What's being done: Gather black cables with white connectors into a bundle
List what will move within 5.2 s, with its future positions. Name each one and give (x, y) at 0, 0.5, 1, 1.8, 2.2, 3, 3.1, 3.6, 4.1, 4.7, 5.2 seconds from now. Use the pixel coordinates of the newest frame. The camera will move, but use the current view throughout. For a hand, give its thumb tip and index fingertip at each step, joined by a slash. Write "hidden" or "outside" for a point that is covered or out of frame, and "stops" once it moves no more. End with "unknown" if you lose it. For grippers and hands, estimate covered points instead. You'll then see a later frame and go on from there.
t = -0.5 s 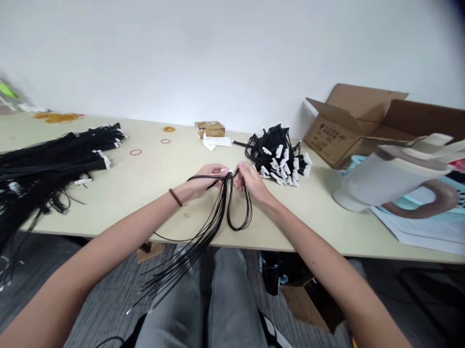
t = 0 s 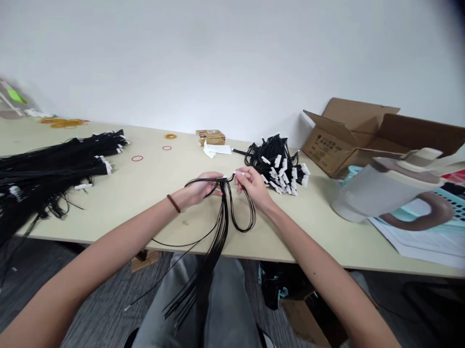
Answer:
black cable bundle with white connectors: (224, 186) (224, 191) (219, 187) (225, 194) (216, 177) (223, 183) (222, 183) (217, 183) stops
left hand: (223, 177)/(226, 179) (231, 179)/(231, 188) (227, 175)/(226, 181) (230, 183)/(234, 188) (213, 163)/(215, 163) (223, 172)/(226, 173) (223, 172)/(227, 173) (217, 172)/(223, 172) stops
right hand: (237, 173)/(238, 173) (235, 178)/(230, 180) (230, 186)/(229, 173) (247, 167)/(248, 168) (235, 176)/(236, 174) (236, 185)/(226, 179) (240, 180)/(233, 174) (299, 150)/(296, 145) (236, 180)/(236, 182) (233, 182)/(234, 184) (234, 181)/(233, 184)

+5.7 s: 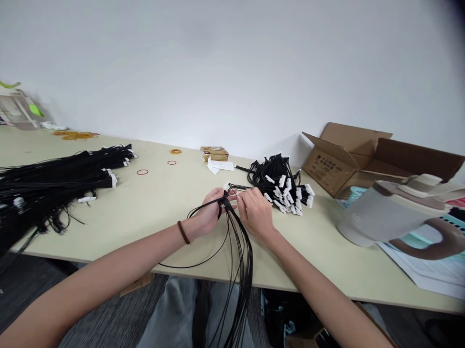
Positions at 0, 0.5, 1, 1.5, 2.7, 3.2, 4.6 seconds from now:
black cable bundle with white connectors: (225, 204) (225, 204) (224, 203) (225, 203) (226, 206) (221, 214) (223, 213)
left hand: (227, 189)/(229, 192) (227, 190)/(228, 193) (226, 191)/(229, 193) (226, 190)/(229, 191) (230, 193)/(230, 195) (225, 201)/(230, 200) (228, 202)/(229, 202)
right hand: (239, 198)/(238, 203) (240, 198)/(237, 205) (236, 199)/(235, 206) (238, 199)/(233, 200) (238, 199)/(235, 200) (240, 205)/(236, 210) (232, 202)/(233, 212)

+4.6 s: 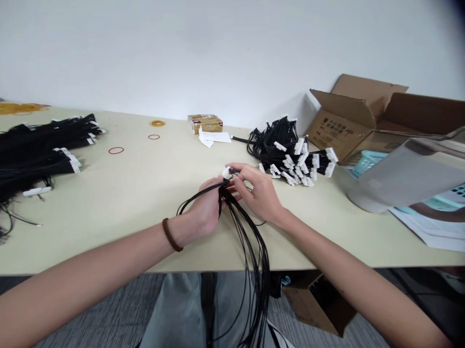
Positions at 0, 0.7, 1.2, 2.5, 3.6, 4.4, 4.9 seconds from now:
black cable bundle with white connectors: (225, 193) (231, 192) (228, 190) (218, 184) (218, 183) (220, 183) (225, 184)
left hand: (230, 179)/(231, 179) (239, 176)/(248, 176) (235, 177)/(243, 176) (220, 168)/(222, 168) (217, 163)/(220, 168) (218, 160)/(224, 167) (223, 163)/(228, 172)
right hand: (235, 179)/(237, 190) (248, 171)/(252, 184) (244, 168)/(242, 177) unknown

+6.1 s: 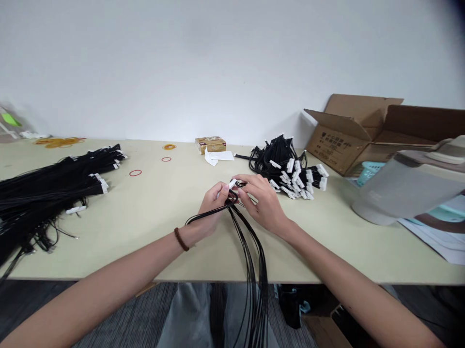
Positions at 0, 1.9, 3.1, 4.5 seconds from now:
black cable bundle with white connectors: (231, 203) (230, 203) (233, 201) (222, 200)
left hand: (231, 186)/(232, 196) (233, 191)/(237, 194) (232, 190)/(235, 192) (223, 191)/(224, 189)
right hand: (241, 192)/(238, 199) (239, 202)/(231, 204) (239, 196)/(237, 197) (239, 194)/(243, 199)

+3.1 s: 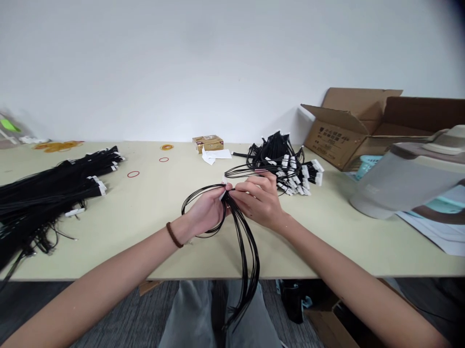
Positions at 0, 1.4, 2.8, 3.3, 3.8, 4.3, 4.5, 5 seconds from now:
black cable bundle with white connectors: (228, 199) (217, 199) (217, 199) (216, 199) (216, 200) (221, 204) stops
left hand: (228, 188)/(230, 190) (219, 190)/(220, 188) (216, 184)/(222, 188) (214, 183)/(223, 188) (215, 180)/(222, 187) (225, 183)/(230, 191) (227, 185)/(232, 192) (227, 187)/(232, 190)
right hand: (234, 194)/(231, 195) (234, 192)/(238, 197) (236, 192)/(239, 198) (235, 196)/(239, 201) (235, 197)/(239, 202) (233, 192)/(235, 196) (234, 194)/(230, 197) (235, 191)/(230, 189)

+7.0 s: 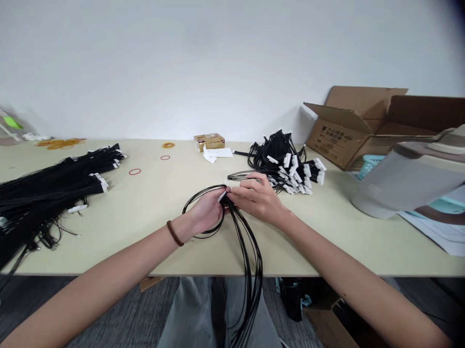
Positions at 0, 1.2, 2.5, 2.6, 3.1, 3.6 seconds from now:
left hand: (228, 189)/(232, 190) (229, 188)/(237, 188) (226, 185)/(225, 189) (226, 186)/(226, 189) (227, 184)/(227, 188) (221, 178)/(228, 183)
right hand: (234, 197)/(230, 198) (242, 186)/(234, 184) (292, 150)/(287, 155) (295, 149)/(290, 154) (322, 142)/(320, 130) (240, 191)/(242, 196)

